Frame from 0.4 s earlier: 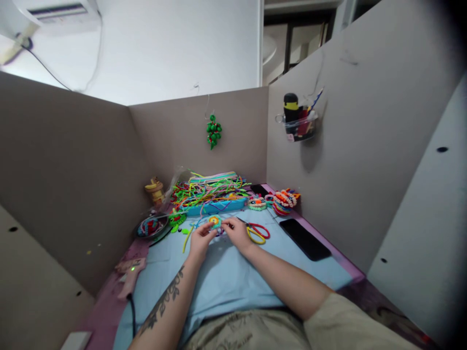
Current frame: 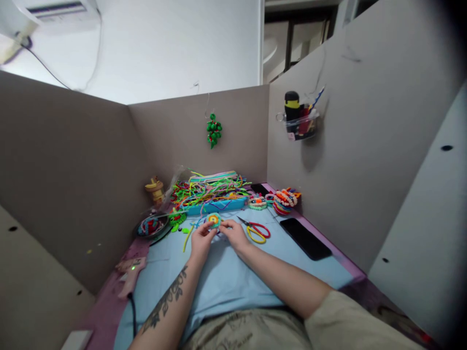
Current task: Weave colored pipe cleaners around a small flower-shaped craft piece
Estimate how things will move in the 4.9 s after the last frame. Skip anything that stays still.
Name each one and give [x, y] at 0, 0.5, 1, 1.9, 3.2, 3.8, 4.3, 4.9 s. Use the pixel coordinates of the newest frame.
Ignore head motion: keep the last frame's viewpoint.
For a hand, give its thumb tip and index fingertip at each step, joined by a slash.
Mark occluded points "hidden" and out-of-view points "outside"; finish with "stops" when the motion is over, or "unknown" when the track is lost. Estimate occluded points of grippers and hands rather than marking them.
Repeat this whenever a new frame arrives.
left hand: [218, 229]/[214, 223] [215, 228]/[214, 222] [211, 226]/[209, 223] [215, 229]/[213, 221] [212, 228]/[209, 218] [217, 230]/[215, 223] [216, 229]/[215, 224] [206, 224]/[203, 219]
right hand: [220, 226]/[219, 226] [221, 225]/[221, 224] [228, 218]/[226, 224] [222, 226]/[220, 228] [225, 222]/[225, 226] [221, 227]/[223, 231] [220, 227]/[221, 231] [225, 230]/[222, 230]

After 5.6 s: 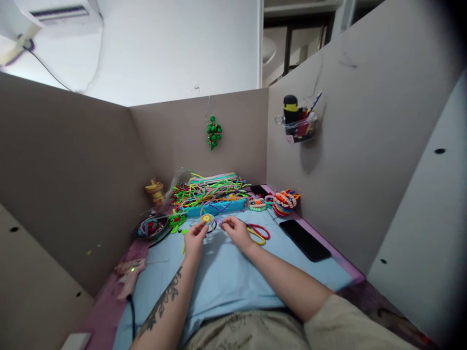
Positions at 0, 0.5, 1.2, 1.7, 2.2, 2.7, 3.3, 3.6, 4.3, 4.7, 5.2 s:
flower-shaped woven pipe cleaner piece: [207, 219] [211, 220] [211, 218] [205, 219] [211, 219] [214, 218] [214, 221] [216, 221] [212, 223] [211, 221] [215, 221]
left hand: [209, 226]/[206, 222] [211, 228]/[209, 223] [211, 227]/[209, 222] [206, 225]/[202, 221] [212, 227]/[208, 222] [215, 228]/[212, 224] [217, 229]/[214, 226] [218, 230]/[215, 225] [214, 228]/[210, 228] [212, 227]/[208, 227] [211, 227]/[208, 224]
right hand: [223, 224]/[223, 224] [221, 226]/[223, 229] [211, 239]/[212, 244] [210, 260]/[205, 265] [219, 228]/[219, 229] [218, 228]/[219, 231] [218, 226]/[220, 228] [219, 226]/[224, 231] [222, 226]/[221, 227] [222, 227]/[221, 225] [224, 225]/[224, 229]

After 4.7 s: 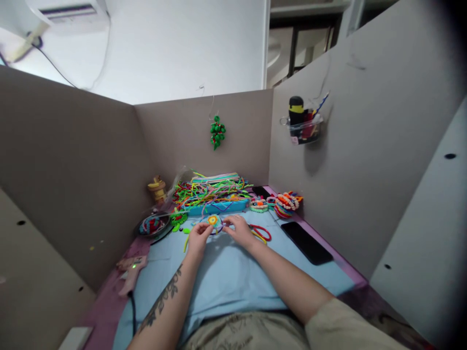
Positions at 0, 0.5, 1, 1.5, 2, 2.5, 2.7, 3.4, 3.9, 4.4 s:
left hand: [213, 226]/[209, 227] [212, 226]/[209, 223] [216, 230]/[215, 224] [213, 227]/[212, 222] [213, 228]/[214, 223] [214, 228]/[214, 223] [215, 229]/[216, 224] stops
right hand: [223, 226]/[223, 224] [226, 225]/[225, 229] [223, 227]/[222, 230] [225, 228]/[223, 228] [229, 224]/[228, 226] [227, 225]/[227, 226] [224, 228]/[226, 228] [219, 233]/[224, 218] [218, 233]/[224, 217] [216, 238]/[222, 217]

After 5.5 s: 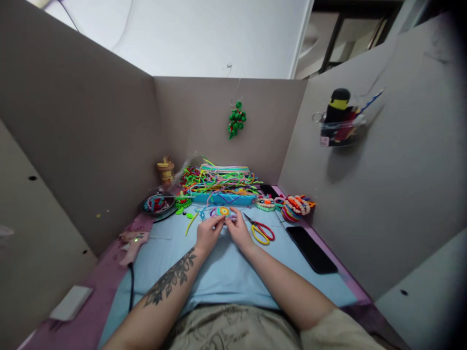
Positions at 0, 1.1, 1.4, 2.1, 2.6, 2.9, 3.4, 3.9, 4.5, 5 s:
left hand: [222, 222]/[226, 217] [220, 217]/[220, 212] [222, 218]/[221, 210] [225, 220]/[222, 212] [221, 217]/[218, 211] [223, 218]/[220, 212] [223, 218]/[221, 212] [224, 219]/[224, 214] [220, 216]/[219, 213] [220, 216]/[219, 211]
right hand: [226, 218]/[229, 209] [229, 217]/[227, 217] [227, 218]/[226, 218] [231, 219]/[227, 221] [229, 217]/[227, 218] [229, 217]/[226, 217] [226, 217]/[225, 219] [226, 215]/[227, 225] [228, 217]/[226, 220] [227, 218]/[228, 213]

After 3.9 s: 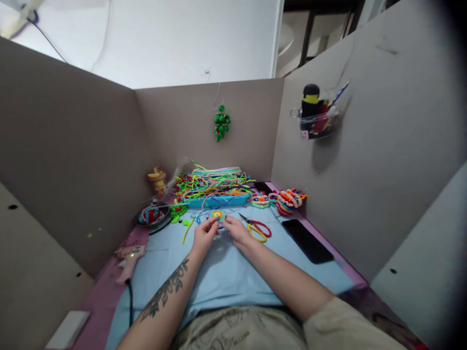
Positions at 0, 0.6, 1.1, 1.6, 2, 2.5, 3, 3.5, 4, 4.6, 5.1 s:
right hand: [221, 218]/[223, 228] [222, 221]/[221, 223] [222, 221]/[223, 216] [225, 217]/[225, 218] [229, 213]/[227, 214] [226, 218]/[226, 219] [227, 215]/[227, 219] [224, 220]/[224, 223] [224, 220]/[221, 217] [229, 217]/[224, 218] [228, 217]/[224, 218]

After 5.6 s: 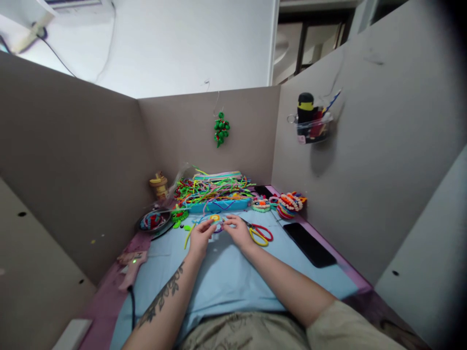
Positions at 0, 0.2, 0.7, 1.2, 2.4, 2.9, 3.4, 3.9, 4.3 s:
left hand: [217, 226]/[214, 220] [217, 225]/[214, 220] [217, 229]/[217, 222] [215, 225]/[213, 221] [219, 228]/[216, 221] [219, 228]/[217, 222] [221, 232]/[222, 227] [222, 230]/[220, 224] [220, 227]/[216, 221]

